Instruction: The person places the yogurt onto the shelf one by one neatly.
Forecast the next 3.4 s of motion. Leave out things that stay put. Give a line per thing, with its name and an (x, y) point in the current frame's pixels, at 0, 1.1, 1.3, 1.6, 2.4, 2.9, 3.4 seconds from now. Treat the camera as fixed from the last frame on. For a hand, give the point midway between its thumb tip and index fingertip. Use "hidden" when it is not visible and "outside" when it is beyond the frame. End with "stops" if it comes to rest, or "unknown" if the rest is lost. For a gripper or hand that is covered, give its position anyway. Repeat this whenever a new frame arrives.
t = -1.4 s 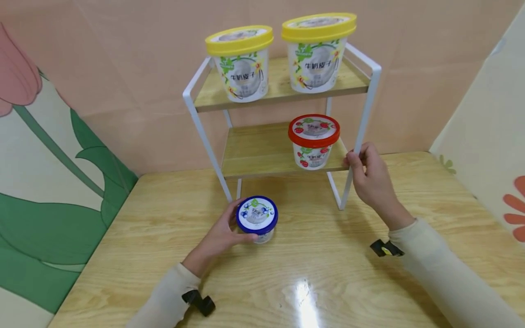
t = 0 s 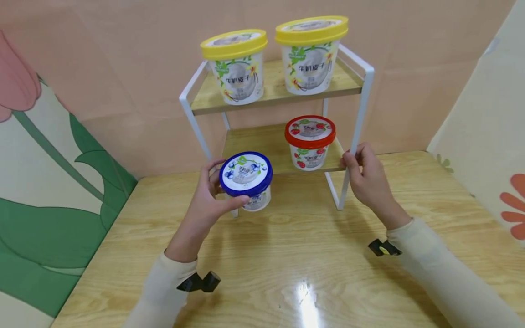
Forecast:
small yogurt cup with blue lid: (248, 181) (249, 166) (249, 162) (251, 157) (253, 150) stops
left hand: (245, 178) (247, 161) (247, 156) (246, 150) (249, 145) (249, 144) (250, 148)

